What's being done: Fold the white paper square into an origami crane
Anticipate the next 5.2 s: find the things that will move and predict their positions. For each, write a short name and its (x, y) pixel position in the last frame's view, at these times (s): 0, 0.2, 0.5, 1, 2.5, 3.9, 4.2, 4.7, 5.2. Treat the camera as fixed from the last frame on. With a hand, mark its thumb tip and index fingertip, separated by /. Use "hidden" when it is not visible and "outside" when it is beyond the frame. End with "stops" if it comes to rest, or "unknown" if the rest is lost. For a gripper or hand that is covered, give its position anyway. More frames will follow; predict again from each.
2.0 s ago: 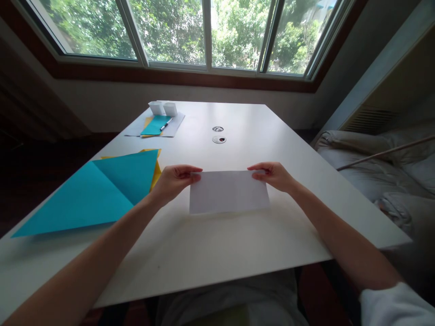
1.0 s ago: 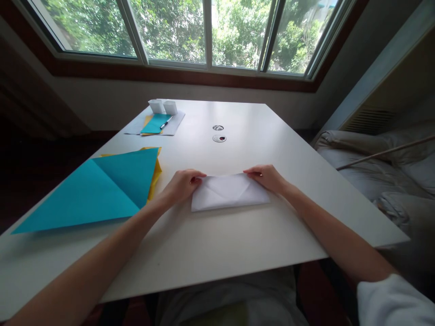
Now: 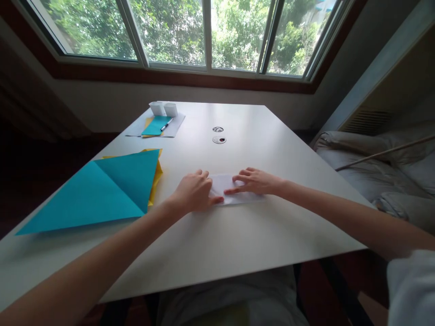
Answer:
white origami paper: (228, 189) (225, 189) (226, 189) (225, 190) (231, 159) (222, 170) (224, 176) (222, 190) (228, 203)
left hand: (223, 197)/(209, 188) (223, 199)/(210, 187) (223, 201)/(210, 186) (207, 204)/(208, 181) (200, 159)/(214, 168) (201, 165)/(201, 159) (203, 166)/(202, 164) (219, 180)/(223, 173) (218, 182)/(224, 180)
right hand: (242, 187)/(226, 193) (240, 194)/(226, 195) (246, 207)/(228, 206) (271, 207)/(252, 204) (247, 152)/(241, 154) (247, 166)/(247, 163) (246, 169)/(244, 166) (239, 180)/(237, 179) (240, 180)/(240, 183)

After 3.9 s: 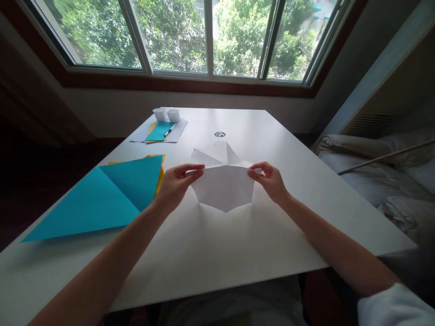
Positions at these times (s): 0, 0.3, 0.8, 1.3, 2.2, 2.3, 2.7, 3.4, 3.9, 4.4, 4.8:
white origami paper: (224, 177) (227, 183) (225, 198) (231, 211) (226, 201) (223, 196) (222, 193) (227, 189) (231, 204) (226, 191) (224, 191)
left hand: (204, 172)/(204, 166) (206, 173)/(206, 171) (222, 187)/(226, 181) (221, 190)/(227, 188) (224, 190)/(222, 181) (221, 187)/(218, 180) (218, 186)/(211, 175) (222, 186)/(220, 186) (221, 190)/(223, 183) (244, 234)/(233, 204) (249, 243)/(232, 206)
right hand: (249, 173)/(250, 169) (248, 176)/(246, 172) (242, 188)/(240, 186) (243, 187)/(243, 190) (237, 186)/(233, 195) (238, 190)/(233, 197) (232, 200)/(233, 172) (238, 189)/(239, 188) (235, 189)/(237, 194) (234, 192)/(226, 181) (227, 197)/(217, 183)

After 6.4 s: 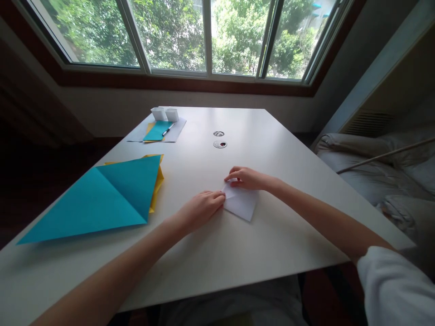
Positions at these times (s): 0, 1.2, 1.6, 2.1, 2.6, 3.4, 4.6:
white origami paper: (240, 199) (243, 199) (243, 199) (243, 200) (242, 201) (223, 180) (230, 194)
left hand: (223, 204)/(225, 206) (221, 218)/(234, 209) (225, 218)/(235, 210) (225, 219)/(235, 212) (226, 222)/(236, 211) (228, 210)/(226, 195) (223, 212)/(224, 194)

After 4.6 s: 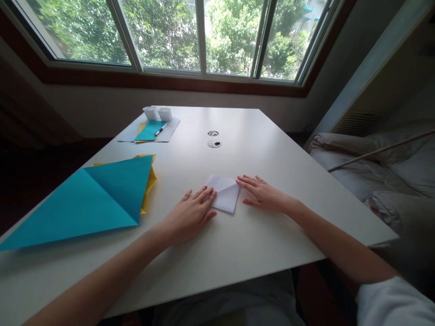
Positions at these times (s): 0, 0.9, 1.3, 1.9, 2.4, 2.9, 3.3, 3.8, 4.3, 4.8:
white origami paper: (223, 193) (230, 204) stops
left hand: (216, 211)/(218, 193) (225, 222)/(233, 208) (225, 222)/(224, 206) (225, 221)/(219, 202) stops
right hand: (243, 201)/(235, 183) (238, 196)/(239, 190) (240, 192)/(237, 189) (241, 204)/(236, 205) (242, 206)/(234, 206) (241, 206)/(235, 207) (241, 206)/(235, 207) (241, 206)/(235, 207) (241, 206)/(233, 208) (242, 206)/(230, 205)

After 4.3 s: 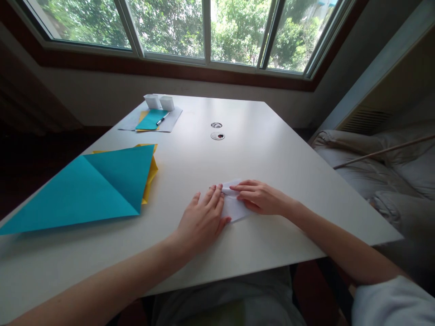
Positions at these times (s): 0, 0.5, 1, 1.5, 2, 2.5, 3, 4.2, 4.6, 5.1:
right hand: (245, 200)/(237, 202) (246, 201)/(234, 199) (247, 200)/(233, 199) (246, 200)/(235, 200) (246, 201)/(235, 200) (247, 201)/(235, 201) (246, 201)/(238, 203) (245, 203)/(239, 204) (245, 204)/(237, 203) (234, 200)/(223, 191)

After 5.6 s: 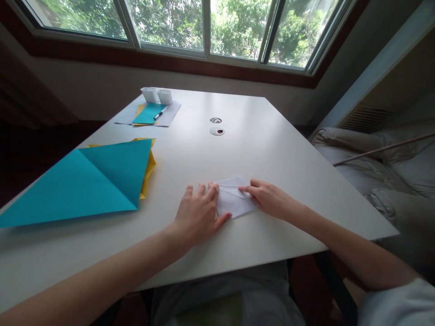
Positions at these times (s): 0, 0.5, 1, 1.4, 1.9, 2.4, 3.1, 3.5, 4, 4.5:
white origami paper: (231, 197) (231, 196) (233, 201) (224, 206) (226, 203) (226, 203) (221, 187) (224, 189) (229, 191) (229, 191)
left hand: (229, 211)/(219, 188) (230, 211)/(220, 187) (221, 211)/(221, 184) (209, 202)/(224, 195) (223, 215)/(227, 202) (222, 215)/(227, 204) (211, 194)/(220, 190) (213, 192)/(219, 185) (215, 196)/(228, 187) (215, 200)/(228, 186)
right hand: (251, 194)/(238, 190) (249, 195)/(239, 189) (255, 200)/(251, 199) (245, 222)/(238, 219) (248, 198)/(236, 193) (239, 184)/(230, 181) (241, 194)/(236, 190) (236, 218)/(225, 212) (247, 207)/(235, 197) (246, 197)/(237, 193)

